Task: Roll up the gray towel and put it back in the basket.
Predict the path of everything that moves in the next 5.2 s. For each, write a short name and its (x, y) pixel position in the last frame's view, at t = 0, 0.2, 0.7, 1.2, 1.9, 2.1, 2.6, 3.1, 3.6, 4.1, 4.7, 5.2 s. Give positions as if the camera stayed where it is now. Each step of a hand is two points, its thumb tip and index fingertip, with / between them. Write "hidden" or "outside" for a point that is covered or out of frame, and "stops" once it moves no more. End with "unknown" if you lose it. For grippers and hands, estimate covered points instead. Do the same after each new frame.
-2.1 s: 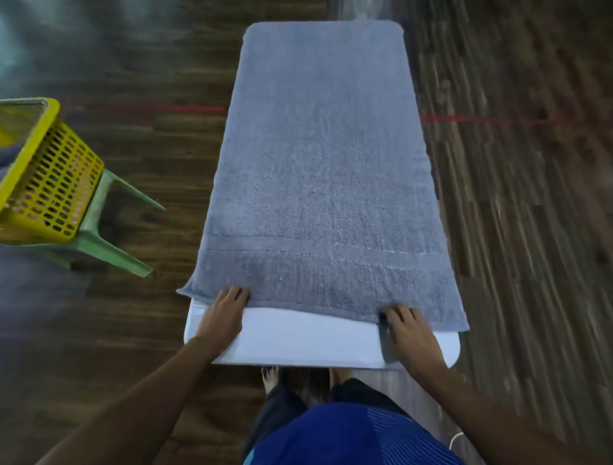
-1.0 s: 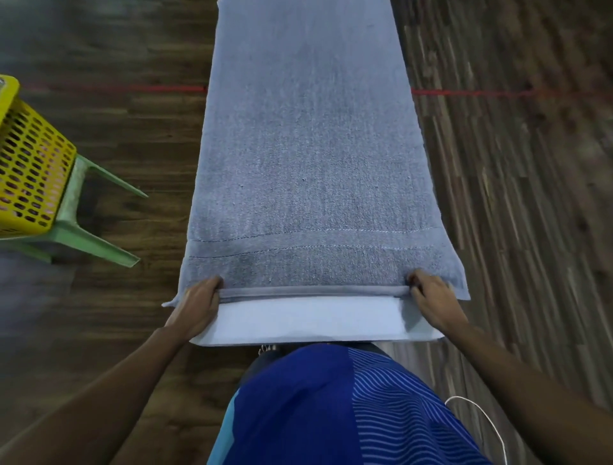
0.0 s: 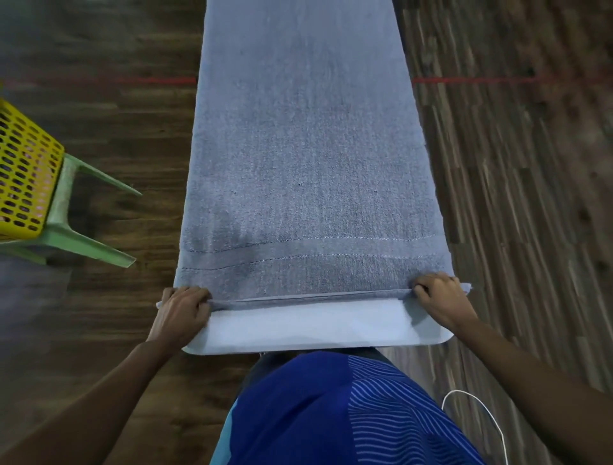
gray towel: (308, 146) (309, 140) (307, 143) (306, 145) (306, 148) (306, 146) (307, 146) (305, 142) (306, 140) (305, 135) (305, 134) (305, 128)
left hand: (205, 302)/(206, 306) (207, 286)/(204, 285) (209, 297)/(212, 285) (211, 287)/(214, 296) (216, 291)/(218, 288) (218, 276)/(217, 284) (214, 283)/(218, 269) (218, 268)/(222, 262) (220, 260)/(220, 266) (220, 270)/(222, 266) (225, 270)/(227, 264) (225, 270)/(228, 250)
right hand: (419, 284)/(414, 289) (419, 279)/(421, 276) (414, 287)/(412, 277) (414, 284)/(414, 285) (404, 282)/(400, 277) (405, 275)/(407, 268) (395, 274)/(394, 266) (398, 267)/(391, 258) (385, 263)/(387, 256) (381, 262)/(380, 255) (383, 266)/(380, 250) (383, 259)/(383, 245)

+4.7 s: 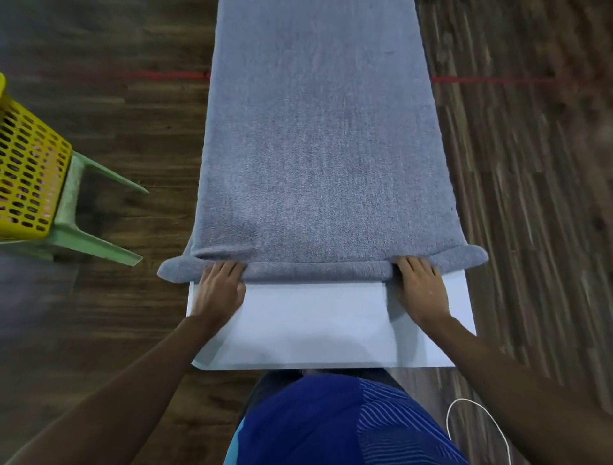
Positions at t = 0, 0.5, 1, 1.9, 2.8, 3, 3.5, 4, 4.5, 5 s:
gray towel: (324, 146) (324, 139) (324, 138) (323, 130) (323, 135) (322, 133) (324, 164) (324, 156) (321, 164) (322, 171)
left hand: (239, 286)/(240, 278) (238, 285)/(241, 264) (233, 264)/(234, 253) (238, 268)/(239, 261) (234, 254)/(236, 241) (239, 268)/(239, 249) (238, 287)/(237, 281) (242, 290)/(244, 278) (237, 294)/(241, 270) (239, 270)/(238, 261)
right hand: (402, 285)/(399, 267) (402, 278)/(402, 263) (410, 259)/(407, 251) (396, 261)/(394, 248) (396, 246)/(396, 234) (398, 255)/(395, 240) (400, 281)/(403, 271) (399, 283)/(394, 266) (401, 288)/(398, 262) (404, 274)/(402, 263)

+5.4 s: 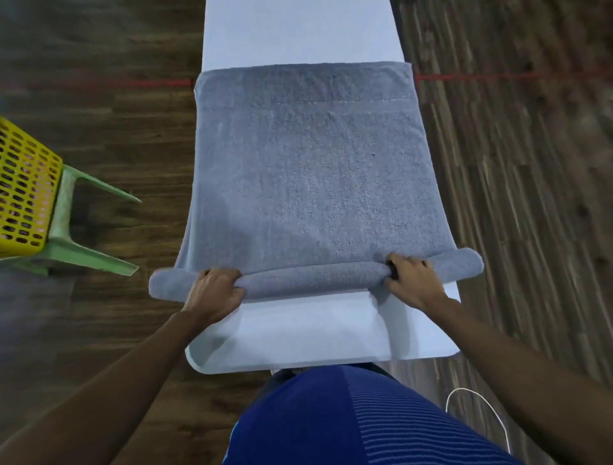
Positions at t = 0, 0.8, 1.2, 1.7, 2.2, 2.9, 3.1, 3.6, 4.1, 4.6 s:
gray towel: (312, 187) (313, 196) (313, 192) (312, 200) (312, 213) (313, 226) (313, 227) (311, 240) (309, 250) (308, 262)
left hand: (238, 288)/(237, 285) (241, 281)/(241, 276) (239, 299)/(243, 270) (251, 273)/(245, 262) (243, 267)/(238, 253) (246, 259)/(241, 254) (248, 287)/(246, 262) (253, 285)/(246, 264) (241, 266)/(240, 256) (239, 270)/(239, 253)
right hand: (389, 279)/(391, 266) (385, 272)/(386, 261) (383, 290)/(378, 262) (378, 263)/(383, 252) (383, 266)/(383, 250) (377, 254)/(382, 247) (369, 285)/(371, 256) (362, 273)/(371, 253) (370, 258)/(372, 245) (373, 265)/(372, 247)

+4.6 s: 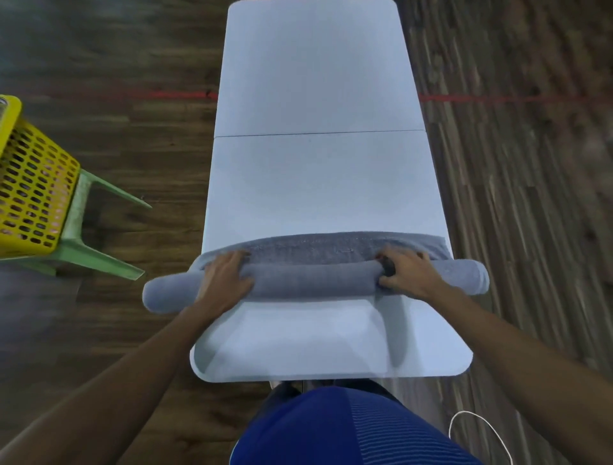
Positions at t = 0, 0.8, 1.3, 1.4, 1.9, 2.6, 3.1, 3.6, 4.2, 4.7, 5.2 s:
gray towel: (316, 274) (313, 259) (326, 239) (329, 257) (323, 264) (203, 280) outside outside outside outside outside
left hand: (248, 279)/(248, 262) (248, 274)/(241, 244) (303, 245)/(285, 252) (317, 247)/(300, 256) (270, 275)/(265, 268) (152, 307)/(134, 291) outside outside outside outside outside
right hand: (380, 279)/(379, 262) (375, 274)/(382, 244) (346, 243)/(362, 246) (337, 248)/(354, 252) (289, 265)/(351, 242) (195, 278)/(225, 241) outside outside outside outside outside

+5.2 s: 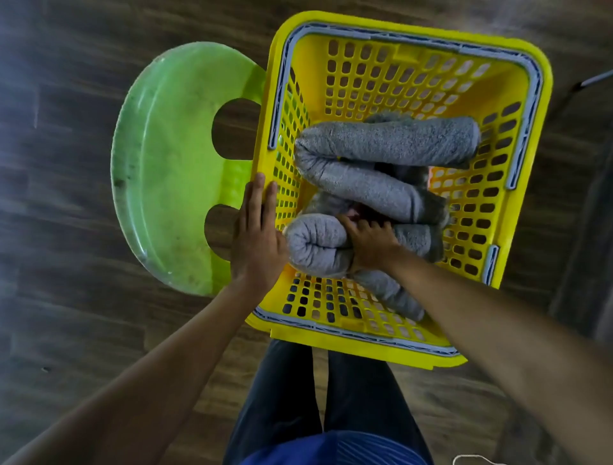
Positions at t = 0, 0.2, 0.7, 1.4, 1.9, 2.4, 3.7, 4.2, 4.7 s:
gray towel: (359, 254) (360, 260) (362, 263) (312, 224) stops
rolled gray towel: (381, 165) (381, 165) (381, 165) (381, 156) (397, 200) (358, 265) (355, 272) stops
rolled gray towel: (393, 173) (393, 173) (393, 173) (393, 173) (393, 173) (393, 173) (380, 161) (386, 160) (439, 154)
left hand: (275, 229)/(270, 183) (275, 229)/(270, 183) (278, 223)/(273, 180) (274, 206)/(277, 164) (257, 187)/(260, 158) (268, 205)/(268, 168) (287, 164)/(289, 131) (284, 163)/(290, 139) (283, 165)/(288, 139)
right hand: (342, 272)/(340, 211) (340, 275)/(339, 222) (330, 252)/(346, 201) (357, 184)/(357, 135) (361, 211)/(372, 133) (336, 290)/(331, 243) (357, 156)/(424, 152) (384, 149)/(424, 153) (428, 143)/(486, 149)

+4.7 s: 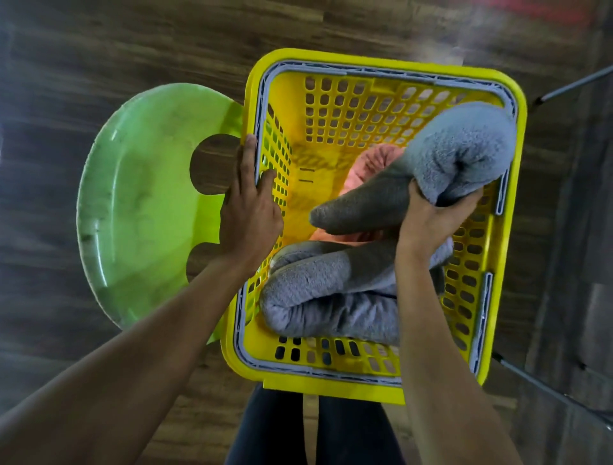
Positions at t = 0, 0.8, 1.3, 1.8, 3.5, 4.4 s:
rolled gray towel: (347, 292) (347, 292) (347, 292) (334, 213) (327, 213) (327, 213)
rolled gray towel: (426, 182) (380, 341) (363, 322) (353, 291) stops
rolled pink towel: (369, 173) (369, 173) (369, 173) (369, 173) (354, 171) (424, 126)
left hand: (268, 200)/(272, 174) (260, 226)/(253, 194) (247, 220)/(247, 180) (266, 201)/(264, 153) stops
right hand: (414, 173)/(470, 174) (346, 298)/(333, 205) (337, 327)/(318, 270) (364, 196)/(368, 190) (349, 171)/(381, 165) (400, 129)/(484, 98)

